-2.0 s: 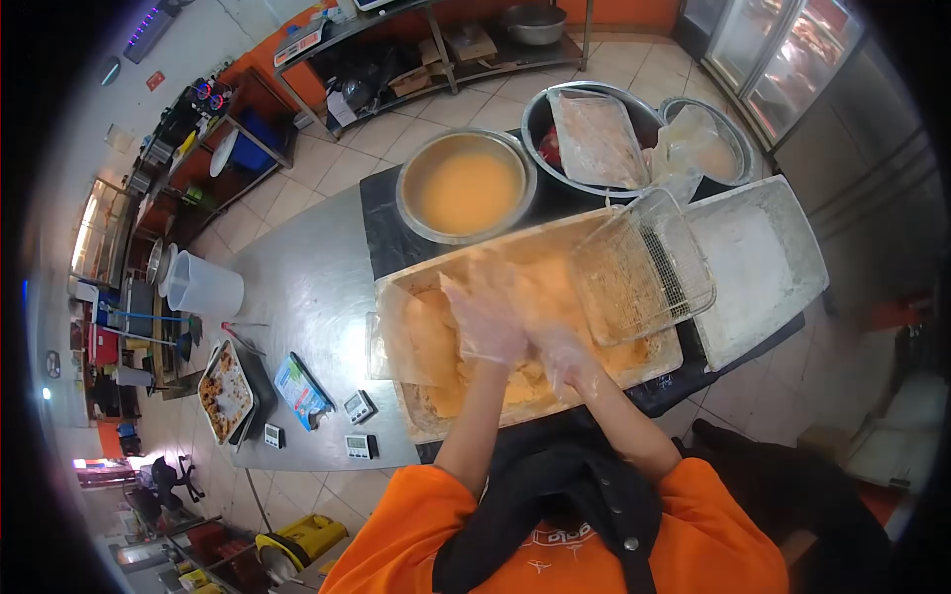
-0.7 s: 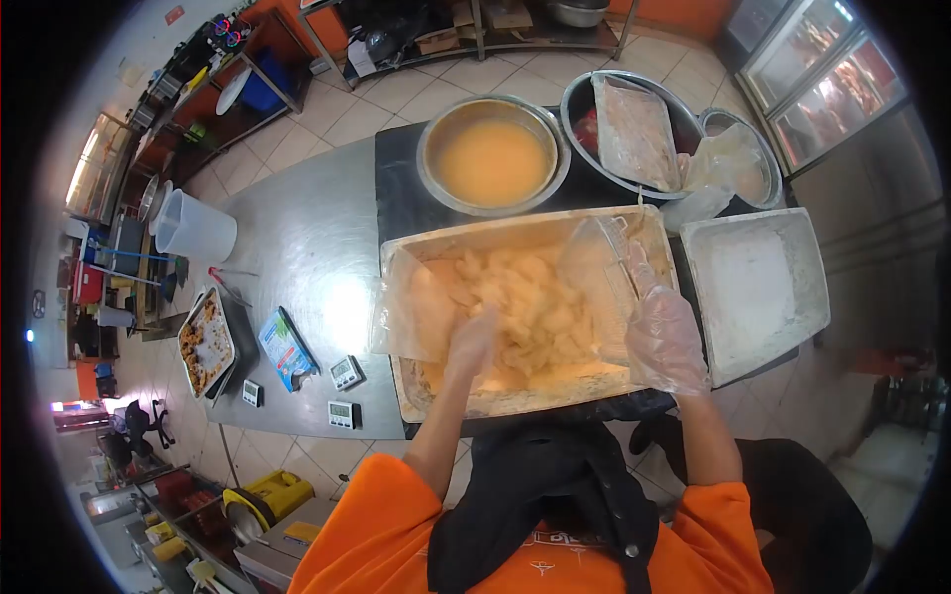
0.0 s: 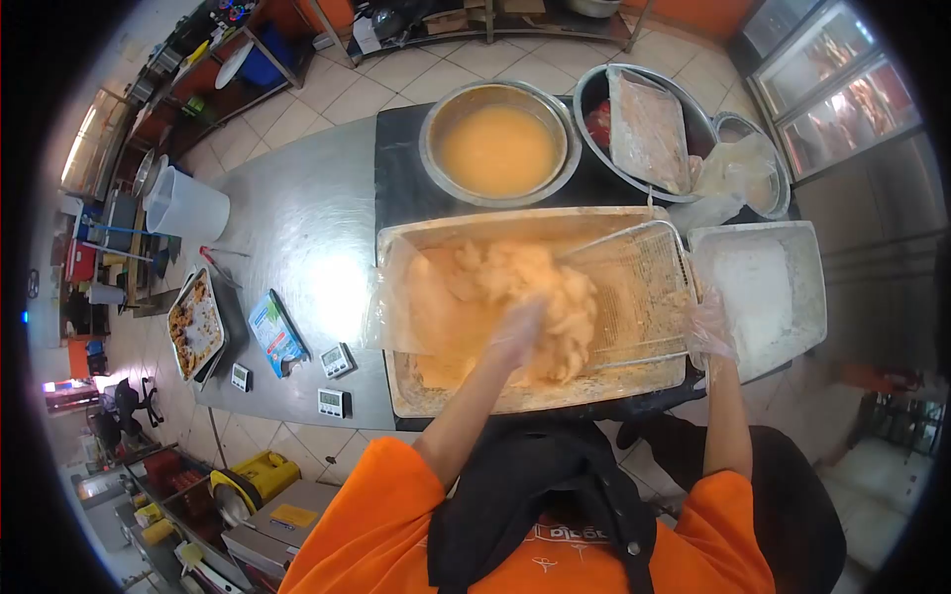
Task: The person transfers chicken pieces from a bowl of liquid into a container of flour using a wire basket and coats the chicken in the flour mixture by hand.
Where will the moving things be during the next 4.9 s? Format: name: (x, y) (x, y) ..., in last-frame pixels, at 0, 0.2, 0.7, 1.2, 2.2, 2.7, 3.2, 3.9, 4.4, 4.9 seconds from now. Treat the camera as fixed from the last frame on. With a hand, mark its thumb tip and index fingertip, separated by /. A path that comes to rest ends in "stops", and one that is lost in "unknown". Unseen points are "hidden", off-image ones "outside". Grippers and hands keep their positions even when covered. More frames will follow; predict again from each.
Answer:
rectangular wire basket: (624, 297) (628, 301) (617, 314) (562, 316) (550, 309) (557, 304) (571, 307) (630, 283) stops
pile of floured chicken pieces: (538, 304) (555, 305) (541, 300) (503, 304) (535, 307) (552, 306) (557, 316) (594, 293) stops
left hand: (542, 298)/(547, 314) (566, 287)/(577, 297) (455, 326)/(457, 324) (463, 331)/(467, 330) (467, 334)/(461, 316) (428, 325)/(451, 312) (459, 315)/(486, 314) (507, 322)/(500, 317) (528, 307)/(526, 307) (546, 336)/(530, 330)
right hand: (679, 303)/(683, 282) (678, 305)/(683, 280) (675, 325)/(688, 309) (628, 323)/(631, 300) (616, 314)/(611, 308) (627, 310)/(621, 298) (649, 317)/(648, 302) (612, 313)/(617, 311) (614, 312)/(614, 310) (574, 309)/(569, 295)

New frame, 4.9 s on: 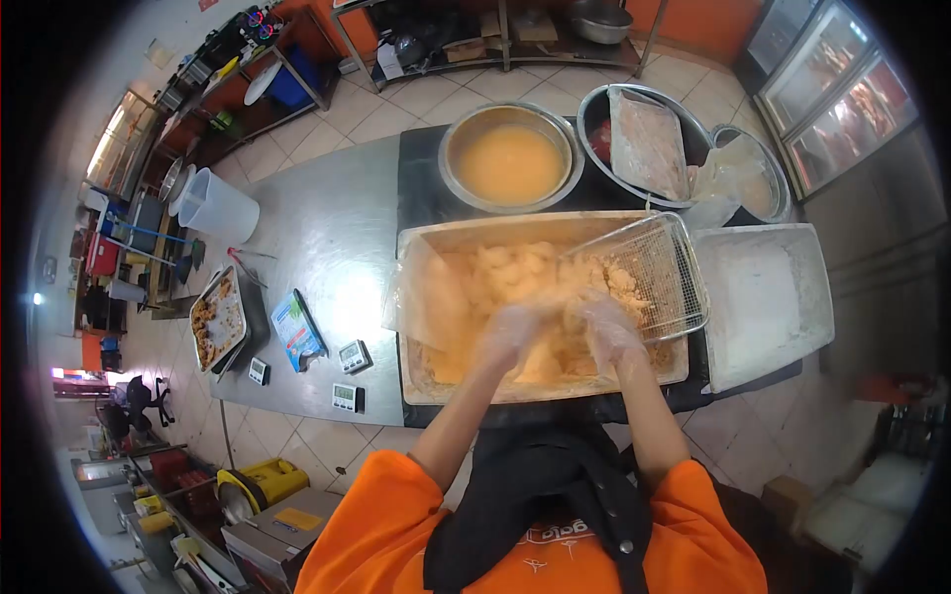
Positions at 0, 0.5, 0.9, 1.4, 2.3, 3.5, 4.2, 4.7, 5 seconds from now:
floured chicken strip: hidden hidden hidden hidden (531, 329) outside hidden hidden hidden
left hand: (552, 331)/(538, 328) (463, 277)/(489, 268) (483, 297)/(496, 293) (471, 302)/(482, 304) (510, 305)/(510, 279) (565, 400)/(566, 382) (511, 320)/(515, 306) (497, 314)/(489, 323) (510, 311)/(506, 308)
right hand: (577, 303)/(574, 293) (576, 316)/(587, 311) (578, 306)/(578, 304) (559, 321)/(564, 317) (560, 309)/(541, 293) outside (609, 588)/(591, 592) (527, 336)/(543, 327) (568, 352)/(576, 345)

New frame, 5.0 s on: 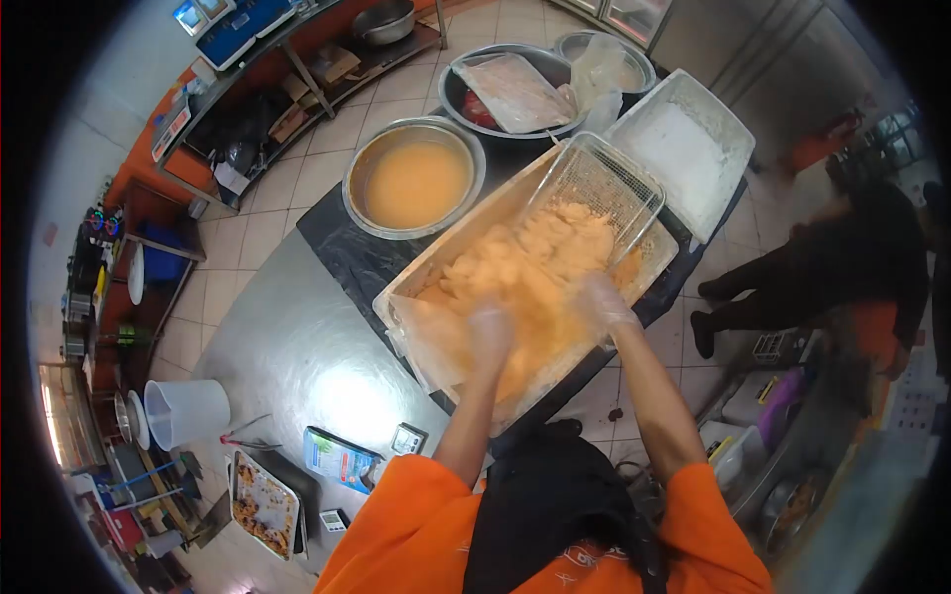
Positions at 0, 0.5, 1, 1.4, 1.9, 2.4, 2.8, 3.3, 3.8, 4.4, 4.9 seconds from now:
small bunch of floured chicken strips: hidden hidden hidden hidden (549, 301) (563, 295) (757, 393) outside outside hidden hidden
left hand: (504, 304)/(498, 304) (505, 314)/(503, 319) (510, 303)/(503, 306) (506, 295)/(502, 289) (523, 301)/(528, 305) (496, 299)/(511, 301) (469, 273)/(462, 262) (581, 310)/(582, 303) (565, 307)/(566, 297) (541, 328)/(535, 316) (535, 316)/(532, 313)
right hand: (576, 300)/(577, 290) (569, 307)/(564, 293) (561, 312)/(555, 289) (565, 314)/(559, 295) (552, 312)/(553, 288) (564, 304)/(563, 301) (748, 401)/(760, 377) outside (771, 572)/(772, 568) (544, 311)/(542, 302) (557, 300)/(556, 297)

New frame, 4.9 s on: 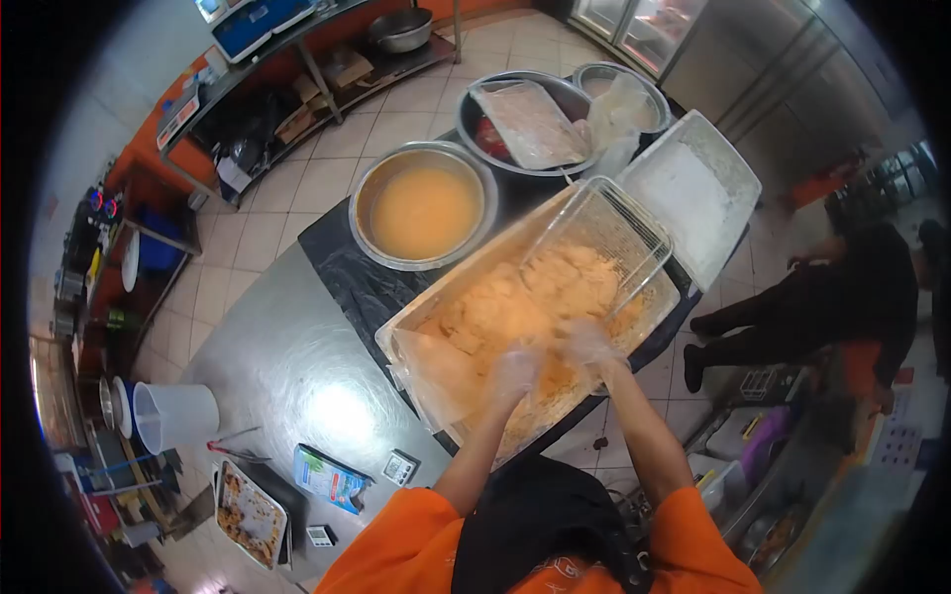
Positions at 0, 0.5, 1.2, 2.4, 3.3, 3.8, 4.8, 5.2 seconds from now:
handful of floured chicken pieces: hidden hidden hidden (496, 381) (490, 387) (488, 363) (488, 379) (494, 375)
left hand: (535, 356)/(532, 352) (490, 346)/(475, 332) (520, 353)/(505, 345) (455, 393)/(470, 365) (457, 392)/(471, 366) (461, 375)/(477, 351) stops
right hand: (558, 342)/(556, 338) (552, 323)/(544, 311) (554, 357)/(543, 334) (504, 294)/(496, 284) (468, 316)/(469, 309) (519, 348)/(509, 339) (548, 291)/(542, 284) (533, 301)/(521, 294)

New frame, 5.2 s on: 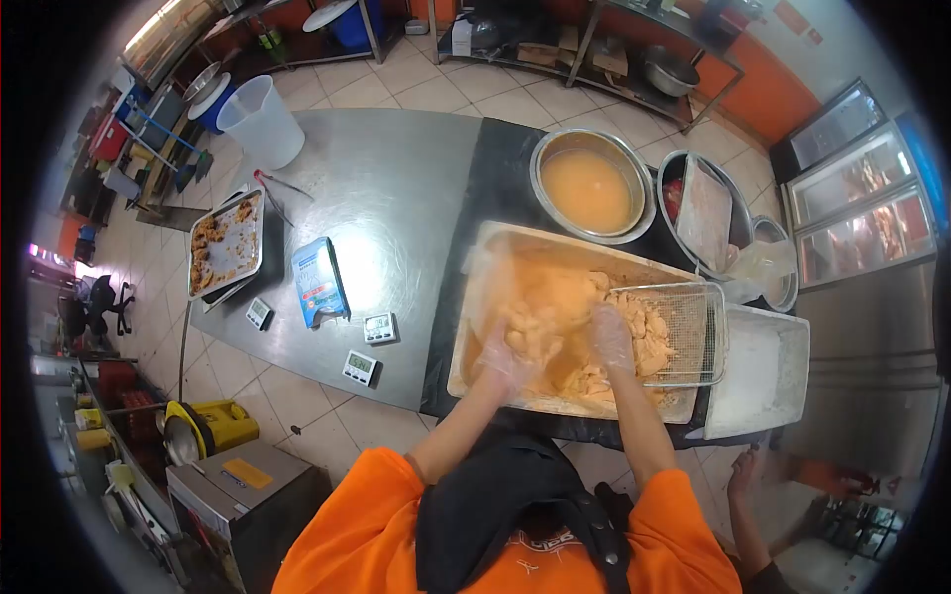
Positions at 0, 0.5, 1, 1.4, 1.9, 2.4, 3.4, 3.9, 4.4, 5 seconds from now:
right hand: (595, 323)/(592, 311) (603, 298)/(604, 290) (595, 303)/(588, 291) (601, 306)/(606, 304) (555, 339)/(553, 320) (650, 365)/(660, 353) (610, 335)/(616, 327) (654, 359)/(661, 355) (667, 362)/(672, 354) (555, 355)/(560, 344)

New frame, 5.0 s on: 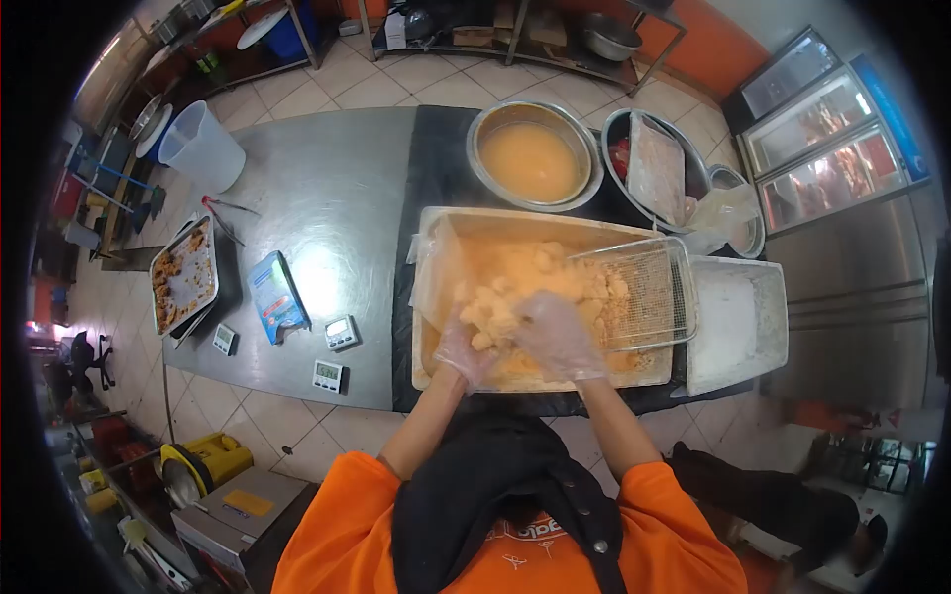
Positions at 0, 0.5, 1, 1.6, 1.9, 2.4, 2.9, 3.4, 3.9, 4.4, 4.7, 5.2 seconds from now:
left hand: (457, 296)/(495, 295) (454, 294)/(489, 287) (459, 299)/(489, 292) (501, 340)/(504, 321) (472, 314)/(491, 308) (491, 327)/(495, 308) (455, 300)/(483, 291) (450, 302)/(476, 293) (447, 296)/(489, 286) (454, 295)/(488, 286) (450, 303)/(482, 295) (455, 303)/(486, 295)
right hand: (514, 332)/(520, 321) (624, 300)/(630, 288) (560, 298)/(556, 275) (561, 310)/(550, 293) (612, 307)/(613, 306) (568, 307)/(575, 292) (584, 313)/(587, 310) (623, 326)/(625, 324) (598, 323)/(601, 321) (535, 329)/(539, 324) (478, 351)/(472, 336) (594, 336)/(600, 333)

